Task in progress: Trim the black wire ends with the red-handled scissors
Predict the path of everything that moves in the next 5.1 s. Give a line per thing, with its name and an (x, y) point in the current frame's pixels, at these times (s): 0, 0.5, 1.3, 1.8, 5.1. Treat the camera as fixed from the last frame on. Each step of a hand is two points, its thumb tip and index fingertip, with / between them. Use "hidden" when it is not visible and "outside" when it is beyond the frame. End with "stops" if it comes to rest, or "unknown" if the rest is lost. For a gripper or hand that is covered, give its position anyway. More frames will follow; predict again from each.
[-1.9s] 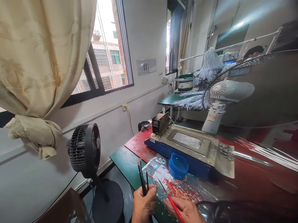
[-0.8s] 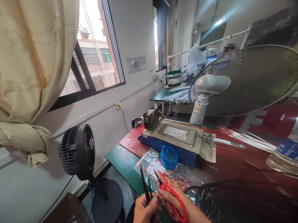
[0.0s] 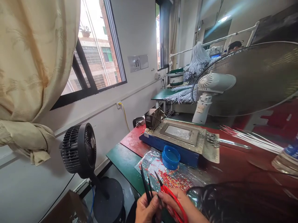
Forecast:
red-handled scissors: (169, 194) (168, 194) (169, 192) (169, 191) (186, 154)
bunch of black wires: (147, 189) (147, 189) (147, 188) (146, 187) (166, 174)
right hand: (157, 189)/(162, 206) (156, 193)/(161, 207) (158, 188)/(164, 204) (158, 188)/(163, 204) (178, 150)/(183, 157)

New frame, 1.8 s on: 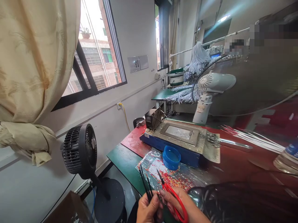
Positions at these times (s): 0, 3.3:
red-handled scissors: (170, 191) (187, 154)
bunch of black wires: (147, 188) (166, 175)
right hand: (159, 188)/(165, 204) (179, 150)/(184, 157)

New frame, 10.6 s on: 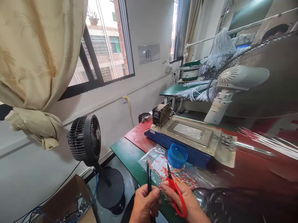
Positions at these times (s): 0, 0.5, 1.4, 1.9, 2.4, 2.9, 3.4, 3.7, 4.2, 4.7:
red-handled scissors: (173, 187) (174, 187) (174, 188) (174, 192) (175, 193) (175, 195) (176, 198) (175, 196) (175, 191) (173, 191)
bunch of black wires: (149, 183) (139, 176) (152, 182) (153, 183) (153, 184) (154, 184) (155, 186) (154, 184) stops
left hand: (156, 186)/(157, 194) (148, 178)/(148, 181) (161, 190)/(163, 190) (162, 192)/(163, 196) (160, 191)/(162, 197) (160, 191)/(162, 202) (161, 197)/(163, 204) (159, 193)/(162, 199) (160, 190)/(161, 196) (159, 189)/(161, 197)

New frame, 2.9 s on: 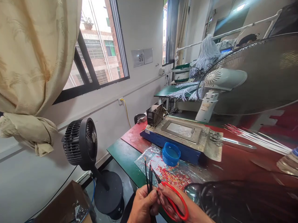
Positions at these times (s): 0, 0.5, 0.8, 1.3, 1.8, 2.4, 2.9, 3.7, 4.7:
red-handled scissors: (169, 192) (169, 194) (169, 192) (168, 188) (167, 189) (166, 190) (168, 186) (167, 189) (153, 204)
left hand: (155, 190)/(158, 200) (156, 195)/(158, 202) (154, 192)/(157, 197) (154, 189)/(156, 194) (154, 188)/(156, 196) (153, 187)/(155, 194) (155, 190)/(156, 199) (155, 192)/(155, 200) unknown
right hand: (159, 184)/(164, 204) (158, 184)/(166, 207) (158, 184)/(164, 204) (160, 181)/(163, 200) (156, 182)/(160, 199) (154, 187)/(161, 200) (158, 180)/(163, 195) (156, 184)/(163, 200) (159, 207)/(147, 202)

